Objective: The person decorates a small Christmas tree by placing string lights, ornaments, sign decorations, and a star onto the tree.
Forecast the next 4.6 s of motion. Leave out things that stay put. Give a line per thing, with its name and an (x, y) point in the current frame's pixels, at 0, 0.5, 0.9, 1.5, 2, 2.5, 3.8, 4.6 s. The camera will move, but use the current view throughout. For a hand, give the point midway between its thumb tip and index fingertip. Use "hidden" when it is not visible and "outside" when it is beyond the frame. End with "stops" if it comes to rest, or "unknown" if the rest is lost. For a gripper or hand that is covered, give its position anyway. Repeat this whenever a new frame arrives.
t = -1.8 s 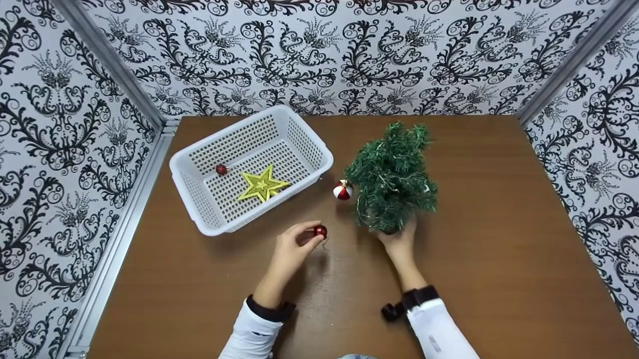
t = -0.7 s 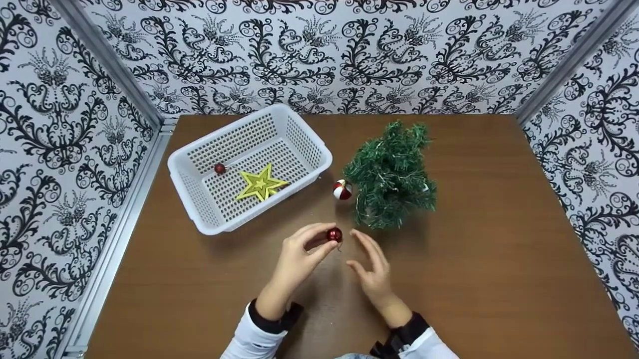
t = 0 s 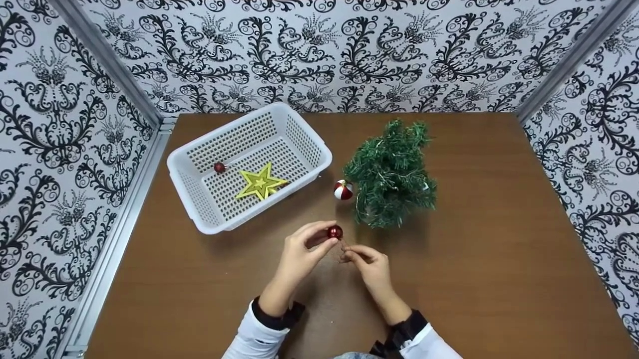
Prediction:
shiny dark red bauble: (334, 232) (332, 230) (334, 230) (356, 237) (360, 224) (362, 214) (356, 221) (365, 218)
left hand: (338, 235) (335, 233) (336, 233) (359, 240) (363, 227) (364, 218) (357, 224) (316, 192)
right hand: (347, 254) (357, 256) (371, 248) (384, 226) (380, 199) (382, 192) (375, 203) (378, 202)

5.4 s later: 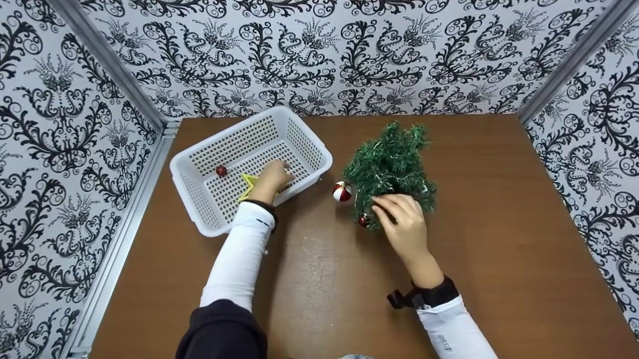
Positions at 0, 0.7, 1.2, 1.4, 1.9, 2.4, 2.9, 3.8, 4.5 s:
small red bauble: hidden hidden hidden hidden (277, 171) (291, 169) (317, 203) (325, 229) (325, 231)
left hand: (294, 175) (291, 190) (289, 189) (291, 189) (285, 178) (296, 171) (320, 206) (328, 231) (328, 232)
right hand: (375, 205) (374, 204) (376, 204) (376, 205) (376, 203) (376, 204) (376, 205) (439, 209) (409, 216)

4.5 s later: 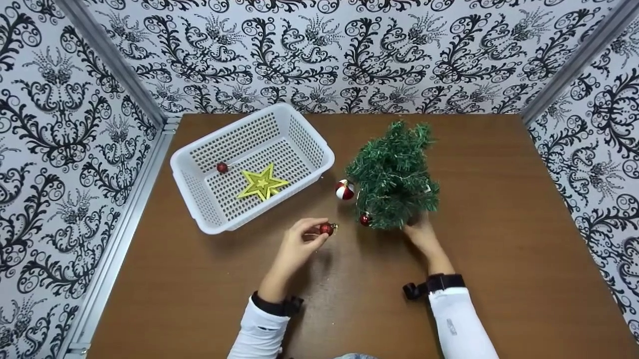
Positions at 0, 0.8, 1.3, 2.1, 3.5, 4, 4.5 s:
small red bauble: (326, 229) (327, 232) (332, 233) (336, 235) (344, 238) stops
left hand: (330, 231) (331, 234) (336, 235) (340, 237) (347, 240) stops

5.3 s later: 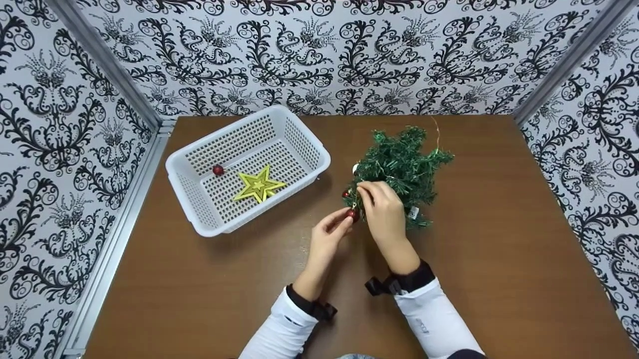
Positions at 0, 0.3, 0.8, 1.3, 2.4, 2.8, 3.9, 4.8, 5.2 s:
small red bauble: (218, 171) (218, 171) (218, 171) (218, 171) (218, 171) (218, 171) hidden hidden (221, 143)
left hand: (353, 217) (353, 216) (353, 218) (352, 224) (318, 203) (262, 157) (220, 170) (224, 175) (229, 149)

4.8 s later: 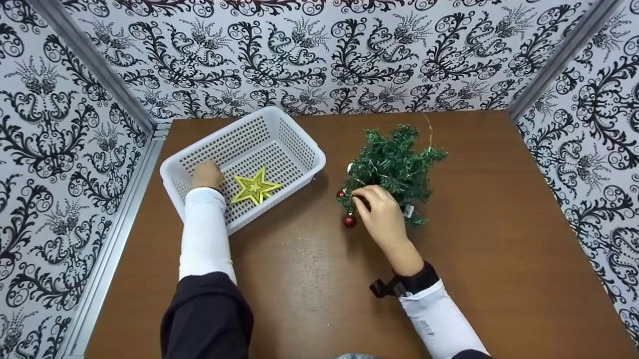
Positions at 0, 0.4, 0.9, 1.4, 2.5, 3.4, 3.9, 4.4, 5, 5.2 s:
small red bauble: hidden (215, 146) (262, 137) (303, 177) (322, 228) (322, 233) (330, 237) (329, 236) (338, 237) (340, 239)
left hand: (220, 177) (224, 151) (268, 140) (310, 181) (325, 230) (325, 236) (334, 239) (333, 239) (342, 239) (344, 240)
right hand: (355, 197) (356, 198) (356, 197) (355, 197) (460, 217) unknown

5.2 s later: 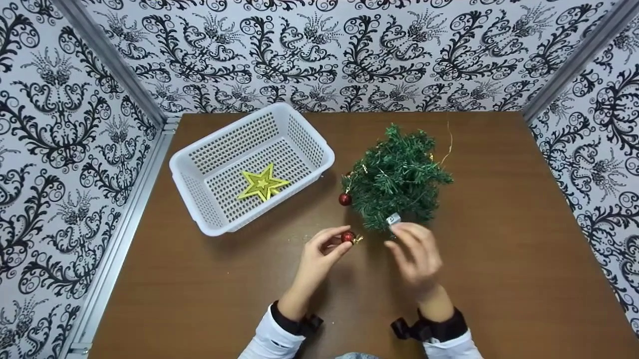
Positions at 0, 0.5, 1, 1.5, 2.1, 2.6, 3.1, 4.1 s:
small red bauble: (348, 237) (350, 239) (353, 233) (359, 210) (365, 193) (370, 192) (365, 198) (367, 198)
left hand: (352, 239) (354, 240) (359, 235) (364, 211) (370, 195) (375, 194) (372, 200) (345, 186)
right hand: (392, 238) (364, 244) (373, 229) (381, 200) (390, 186) (392, 184) (387, 186) (384, 188)

